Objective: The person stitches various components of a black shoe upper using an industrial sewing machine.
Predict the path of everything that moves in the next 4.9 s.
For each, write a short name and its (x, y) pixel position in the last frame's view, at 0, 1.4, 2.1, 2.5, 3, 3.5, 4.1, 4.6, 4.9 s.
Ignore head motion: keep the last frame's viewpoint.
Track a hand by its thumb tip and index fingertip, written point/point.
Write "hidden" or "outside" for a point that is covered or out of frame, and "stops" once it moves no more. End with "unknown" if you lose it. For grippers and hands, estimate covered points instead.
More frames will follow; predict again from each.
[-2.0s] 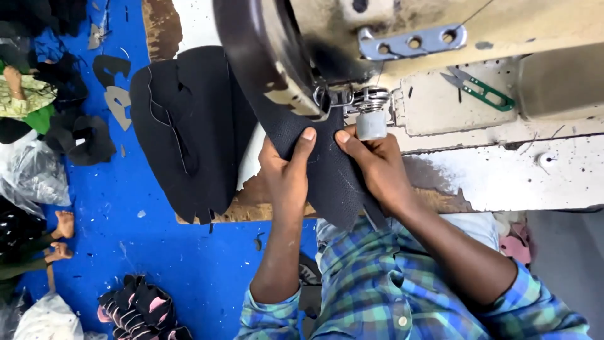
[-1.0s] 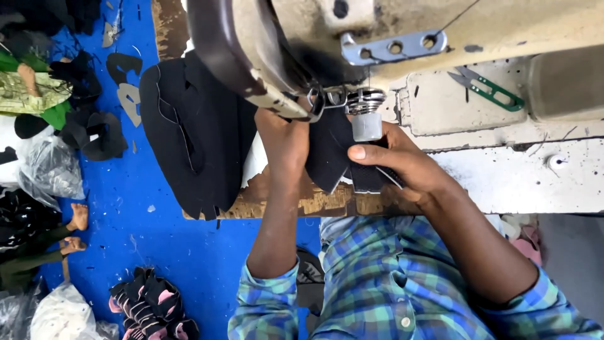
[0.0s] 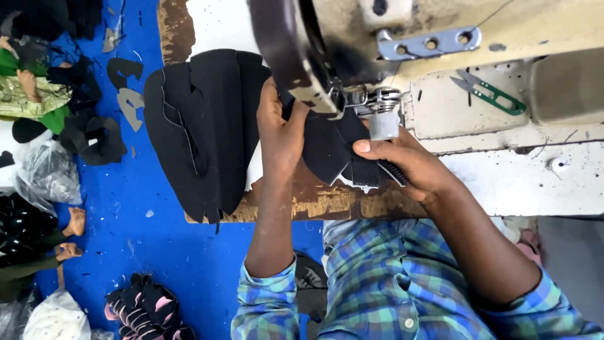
black shoe upper: (323, 130) (349, 119) (349, 138) (355, 134) (350, 124) (346, 134) (357, 145) (388, 173) (384, 165)
left hand: (307, 96)/(295, 71) (355, 141)/(357, 131) (358, 155)/(360, 151) (383, 158)/(377, 146) (302, 94)/(311, 80) (328, 91)/(312, 85) (270, 57)/(283, 54) (252, 40)/(275, 30) (242, 67)/(271, 51)
right hand: (360, 147)/(344, 129) (397, 138)/(392, 122) (361, 202)/(361, 177) (375, 140)/(371, 140) (369, 125)/(365, 125) (366, 128)/(356, 121) (367, 127)/(361, 124) (374, 117)/(368, 125) (379, 111)/(362, 118)

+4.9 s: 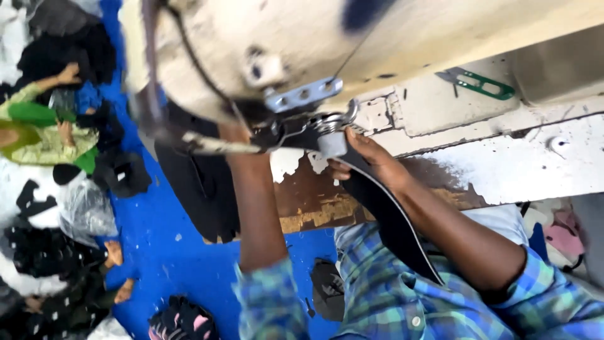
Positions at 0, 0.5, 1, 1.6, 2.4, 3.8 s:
black shoe upper: (363, 184) (328, 175) (332, 189) (311, 185) (309, 173) (300, 172)
left hand: (222, 113)/(246, 94) (286, 136)/(271, 119) (282, 108)/(279, 99) (279, 118)/(273, 102) (301, 173)/(276, 147) (283, 165)/(275, 152)
right hand: (350, 135)/(336, 143) (339, 144)/(324, 141) (342, 145)/(333, 143) (347, 148)/(335, 148) (346, 143)/(346, 151) (334, 161)/(339, 172)

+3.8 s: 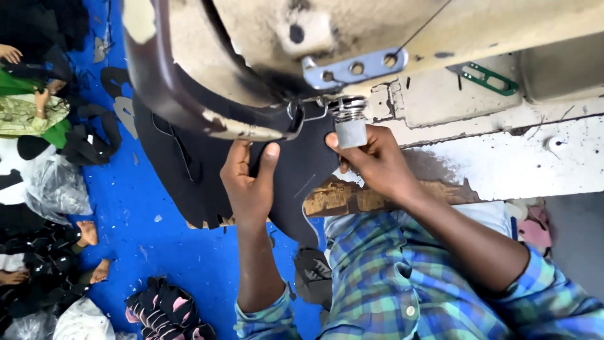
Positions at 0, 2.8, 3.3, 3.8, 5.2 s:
black shoe upper: (297, 156) (276, 140) (261, 78) stops
black shoe upper: (184, 156) (184, 156) (184, 156) (184, 156) (278, 212)
left hand: (275, 147)/(266, 133) (280, 107)/(251, 89) (237, 107)/(240, 89) (294, 172)/(276, 157) (347, 205)/(341, 197)

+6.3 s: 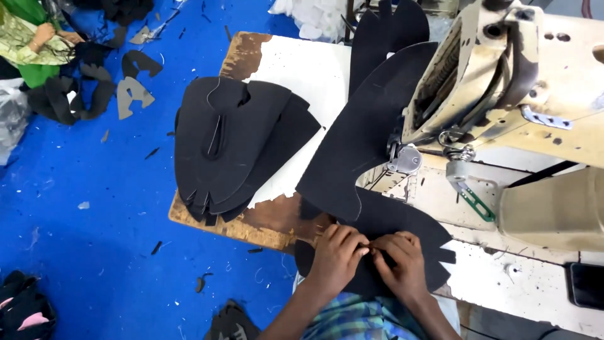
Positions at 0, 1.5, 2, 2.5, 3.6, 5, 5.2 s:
black shoe upper: (387, 231) (358, 291) (353, 280) (359, 288) (357, 283) (376, 235) (380, 237)
left hand: (366, 249)/(363, 245) (356, 273)/(353, 266) (356, 312)/(349, 294) (371, 296)/(355, 281) (358, 280)/(351, 279) (361, 252)/(359, 250) (366, 258)/(364, 255)
right hand: (375, 253)/(375, 245) (381, 298)/(379, 286) (382, 321)/(373, 309) (379, 296)/(376, 285) (366, 271)/(367, 261) (372, 260)/(374, 243) (374, 262)/(375, 253)

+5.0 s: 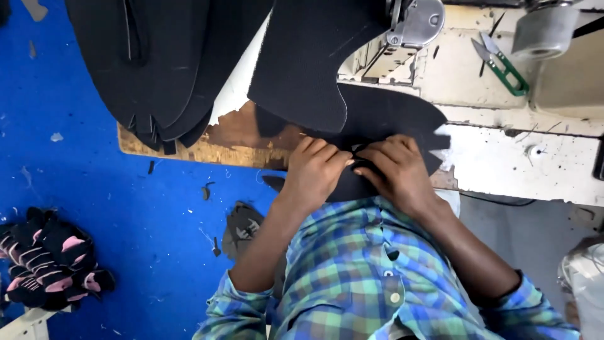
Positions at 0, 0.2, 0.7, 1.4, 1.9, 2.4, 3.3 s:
black shoe upper: (368, 137) (373, 140) (366, 191) (359, 184) (362, 184) (363, 190) (348, 90)
left hand: (349, 161)/(347, 158) (354, 171)/(352, 167) (356, 222)/(360, 217) (343, 224)/(349, 217) (352, 217)/(340, 212) (351, 202)/(342, 197) (345, 97)/(332, 57)
right hand: (362, 169)/(364, 150) (365, 172)/(366, 161) (379, 223)/(380, 221) (370, 235)/(368, 216) (380, 226)/(379, 208) (377, 212)/(377, 193) (385, 70)/(376, 83)

